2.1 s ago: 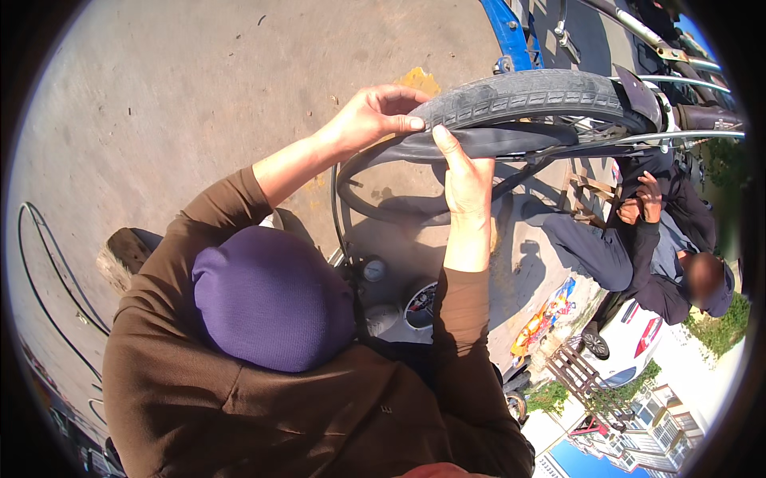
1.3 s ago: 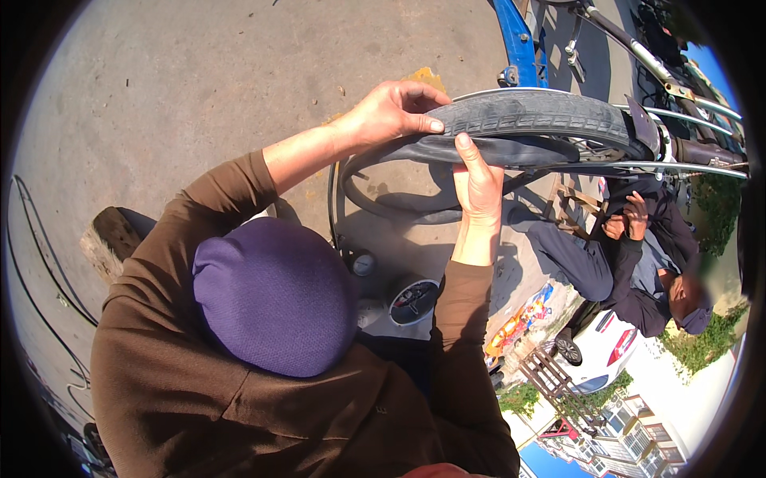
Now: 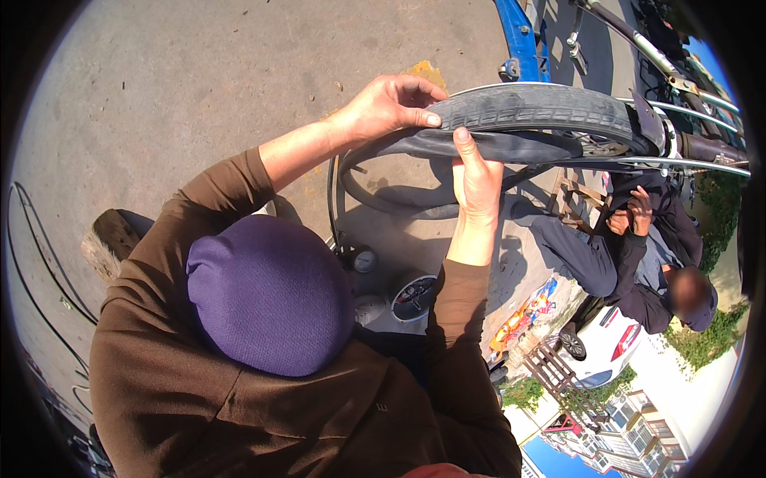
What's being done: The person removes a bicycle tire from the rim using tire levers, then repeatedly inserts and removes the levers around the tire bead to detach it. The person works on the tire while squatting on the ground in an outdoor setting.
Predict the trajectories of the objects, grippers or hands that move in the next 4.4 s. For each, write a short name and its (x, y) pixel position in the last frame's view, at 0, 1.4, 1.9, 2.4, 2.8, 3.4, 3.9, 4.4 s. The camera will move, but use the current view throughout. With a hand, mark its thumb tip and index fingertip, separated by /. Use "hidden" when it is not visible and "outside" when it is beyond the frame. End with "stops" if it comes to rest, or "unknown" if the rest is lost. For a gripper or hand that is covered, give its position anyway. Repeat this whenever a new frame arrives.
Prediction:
gray-black bicycle tire on spoked wheel: (521, 108) (517, 107) (516, 105) (520, 102) (525, 98) (528, 98) (559, 99) (561, 98)
black rubber inner tube: (491, 146) (488, 143) (484, 139) (485, 131) (488, 126) (425, 131) stops
left hand: (438, 123)/(444, 102) (436, 114)/(446, 103) (435, 114)/(441, 99) (440, 113)/(440, 96) (441, 109)/(444, 92) (445, 120)/(446, 90) (453, 118)/(453, 86) (456, 114)/(451, 92)
right hand: (458, 129)/(474, 103) (463, 129)/(472, 105) (449, 122)/(474, 99) (454, 112)/(478, 93) (452, 109)/(469, 98) (470, 174)/(477, 194) (470, 106)/(470, 76) (461, 106)/(463, 81)

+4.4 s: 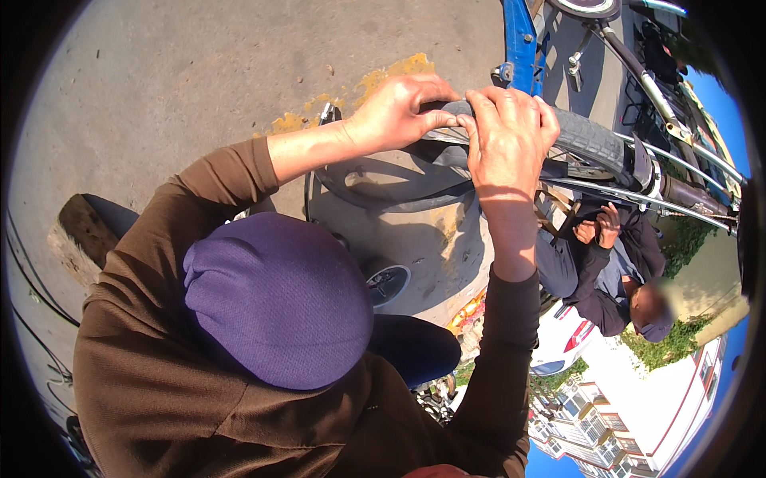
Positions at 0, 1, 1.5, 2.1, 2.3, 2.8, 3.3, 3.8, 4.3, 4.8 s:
gray-black bicycle tire on spoked wheel: (565, 129) (564, 130) (558, 123) (555, 127) (555, 128) (556, 132) (557, 131) (556, 130) (564, 160) (566, 167)
left hand: (457, 123)/(455, 99) (458, 119)/(449, 107) (453, 118)/(446, 106) (445, 112)/(448, 107) (443, 113)/(446, 109) (442, 111)/(448, 110) (439, 117)/(448, 110) (436, 118)/(448, 109) (446, 160)/(452, 146) (450, 166)/(452, 149)
right hand: (465, 117)/(473, 93) (469, 115)/(469, 103) (465, 109)/(463, 100) (462, 113)/(459, 105) (462, 116)/(459, 107) (458, 120)/(459, 109) (463, 119)/(461, 110) (461, 119)/(460, 109) (472, 155)/(467, 141) (477, 162)/(469, 151)

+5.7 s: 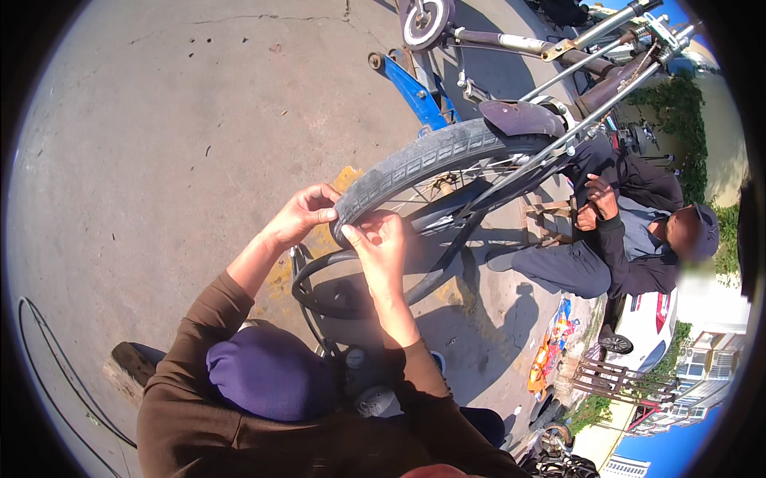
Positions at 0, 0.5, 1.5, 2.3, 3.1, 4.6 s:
gray-black bicycle tire on spoked wheel: (419, 161) (424, 159) (430, 183) (423, 184) (428, 179) (428, 187)
left hand: (342, 213)/(347, 203) (335, 217)/(341, 208) (350, 229)/(353, 223) (349, 228)/(350, 224) (347, 227)/(349, 224) (348, 214)/(353, 221)
right hand: (353, 229)/(374, 217) (339, 227)/(349, 212) (357, 244)/(363, 228) (354, 247)/(356, 232) (357, 242)/(362, 225) (365, 244)/(365, 225)

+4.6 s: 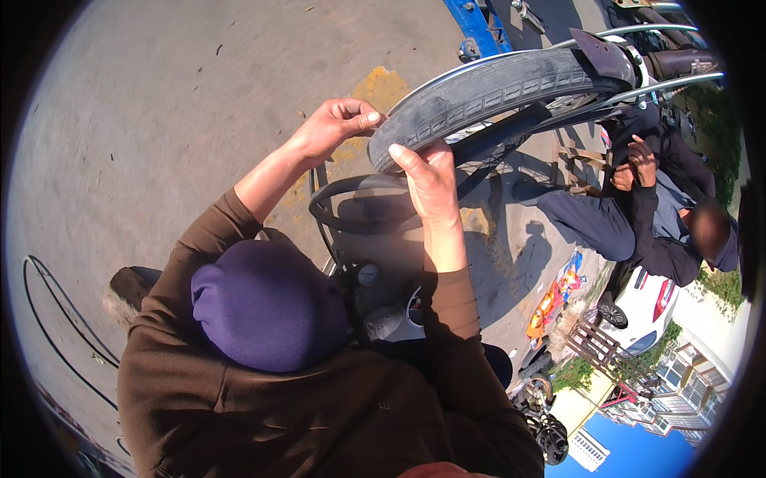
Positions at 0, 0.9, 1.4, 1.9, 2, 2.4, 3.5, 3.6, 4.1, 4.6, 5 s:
gray-black bicycle tire on spoked wheel: (473, 94) (467, 100) (465, 95) (354, 97) (348, 81) (329, 68) (321, 78) (321, 79) (316, 81) (320, 83) (324, 91)
left hand: (377, 113)/(381, 123) (386, 117)/(395, 122) (382, 121)/(385, 118) (377, 145)/(360, 141) (375, 132)/(359, 134) (357, 135)/(354, 129) (353, 145)/(353, 126) (353, 145)/(353, 127) stops
right hand: (396, 147)/(396, 127) (406, 142)/(405, 116) (401, 133)/(406, 119) (353, 147)/(358, 143) (348, 145)/(354, 140) (369, 149)/(373, 130) (375, 171)/(372, 150) (377, 169)/(375, 150) (386, 164)/(385, 149) (408, 169)/(409, 164) (383, 159)/(382, 146)

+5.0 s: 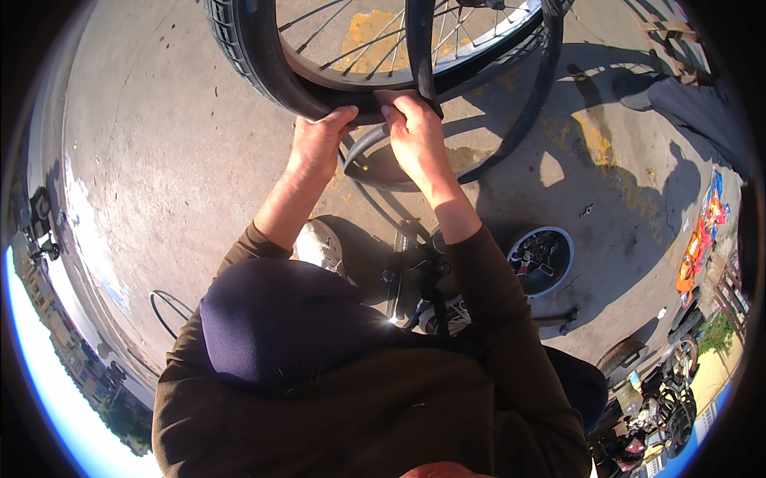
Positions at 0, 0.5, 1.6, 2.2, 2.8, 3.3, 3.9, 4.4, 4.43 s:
gray-black bicycle tire on spoked wheel: (275, 81) (275, 81) (282, 86) (285, 87) (287, 87) stops
right hand: (387, 106)/(379, 94) (384, 113)/(368, 101) (376, 104)/(373, 95) (377, 106)/(375, 97) (374, 95)/(374, 92) stops

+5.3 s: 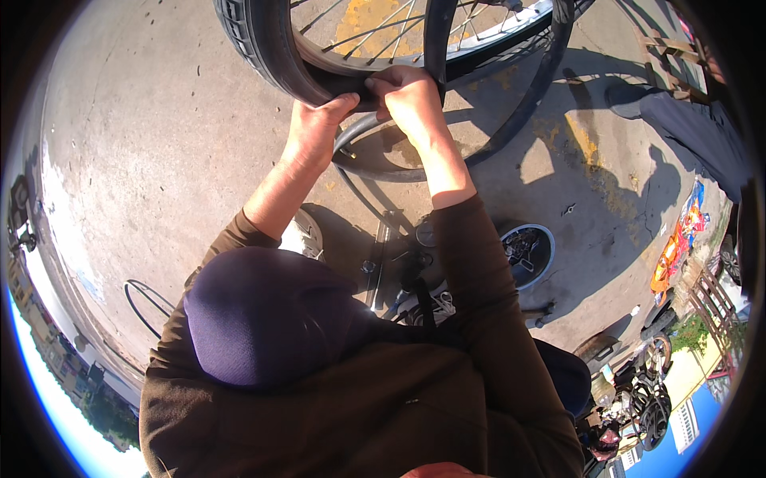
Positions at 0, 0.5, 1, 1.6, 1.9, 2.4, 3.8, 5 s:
gray-black bicycle tire on spoked wheel: (286, 66) (287, 67) (289, 69) (291, 69) (291, 70) (289, 71) (294, 68) (240, 42)
left hand: (355, 96)/(351, 81) (356, 97)/(352, 82) (357, 97)/(353, 82) (355, 96)/(353, 81) (356, 97)/(353, 83) (356, 95)/(353, 79) (360, 95)/(358, 81) (337, 95)/(338, 78)
right hand: (370, 80)/(370, 86) (367, 81)/(369, 85) (367, 81)/(371, 85) (369, 81)/(371, 84) (370, 80)/(371, 83) (380, 92)/(370, 79) (370, 87)/(374, 82) (352, 99)/(359, 89)

